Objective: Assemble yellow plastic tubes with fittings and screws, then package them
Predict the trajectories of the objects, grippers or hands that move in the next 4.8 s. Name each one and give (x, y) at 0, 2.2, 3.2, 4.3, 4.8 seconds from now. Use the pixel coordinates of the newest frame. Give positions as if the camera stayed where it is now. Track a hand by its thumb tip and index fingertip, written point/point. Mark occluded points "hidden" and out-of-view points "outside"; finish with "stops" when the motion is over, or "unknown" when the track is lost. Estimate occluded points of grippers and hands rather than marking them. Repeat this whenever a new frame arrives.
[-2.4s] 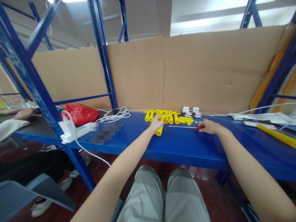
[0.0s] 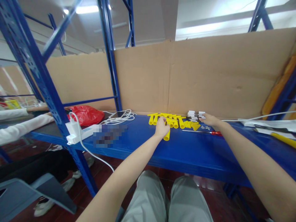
black and white packaging sleeve: hidden (198, 116) (200, 107) (177, 112) (178, 111)
black and white packaging sleeve: hidden hidden (196, 115) (194, 132) (194, 132)
left hand: (166, 125)/(167, 121) (167, 125)/(166, 121) (163, 122)/(162, 119) (170, 117)/(171, 117) (168, 124)/(164, 122)
right hand: (199, 118)/(199, 116) (197, 114)/(201, 113) (208, 109)/(210, 109) (179, 117)/(184, 112) (182, 114)/(185, 116)

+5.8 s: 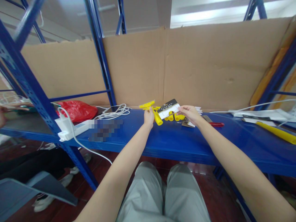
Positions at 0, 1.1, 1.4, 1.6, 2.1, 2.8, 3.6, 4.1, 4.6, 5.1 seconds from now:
yellow plastic scraper with tube handle: (153, 113) (150, 112) (152, 113) (153, 112) hidden hidden (175, 123) (177, 123) (174, 121) (174, 121)
black and white packaging sleeve: (168, 109) (167, 111) (165, 112) (167, 108) (164, 111) (165, 110) (166, 110) (167, 110) (163, 112) (164, 110)
right hand: (175, 107)/(177, 110) (175, 109)/(176, 112) (172, 109)/(173, 113) (173, 108)/(174, 111) (170, 109)/(173, 112) (171, 108)/(173, 112) (173, 110)/(174, 111) (175, 109)/(176, 110) (171, 112)/(174, 108) (169, 120)/(164, 115)

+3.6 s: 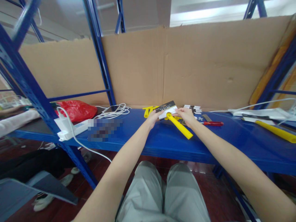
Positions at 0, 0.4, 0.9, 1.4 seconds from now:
left hand: (165, 109)/(164, 109) (164, 112)/(164, 110) (159, 113)/(158, 110) (159, 111)/(157, 109)
right hand: (172, 109)/(174, 111) (175, 109)/(175, 109) (170, 112)/(174, 107) (169, 119)/(164, 115)

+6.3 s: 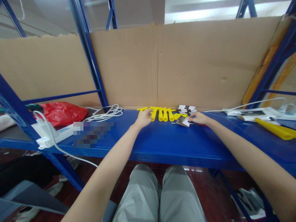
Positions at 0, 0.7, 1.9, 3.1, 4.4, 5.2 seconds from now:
black and white packaging sleeve: (183, 121) (181, 122) (206, 111) hidden hidden (204, 113)
yellow plastic scraper with tube handle: (141, 111) (141, 111) (141, 111) (139, 114) (148, 107) (167, 112)
left hand: (148, 117)/(153, 112) (149, 118)/(153, 112) (148, 118)/(153, 113) (142, 119)/(141, 115) (139, 109)/(140, 107) (158, 115)/(158, 105)
right hand: (185, 120)/(188, 120) (186, 119)/(189, 121) (209, 110)/(209, 108) (196, 113)/(192, 112) (193, 114)/(188, 113) (180, 113)/(178, 108)

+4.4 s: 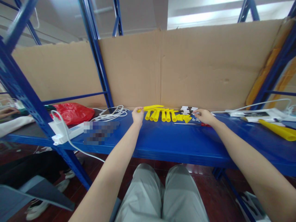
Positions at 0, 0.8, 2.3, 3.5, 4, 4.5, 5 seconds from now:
yellow plastic scraper with tube handle: (152, 108) (169, 112) (159, 120) (159, 119) (162, 120) stops
flat metal blade: hidden hidden hidden (198, 113) (175, 115) (174, 112) (170, 115)
left hand: (142, 110)/(144, 108) (161, 116)/(161, 106) (160, 122)/(163, 118) (160, 122)/(164, 119) (163, 123)/(167, 119) stops
right hand: (195, 115)/(191, 114) (182, 114)/(181, 109) (202, 119)/(208, 118) (197, 114)/(200, 117) (176, 115)/(179, 117) (178, 114)/(178, 116) (174, 119)/(174, 120)

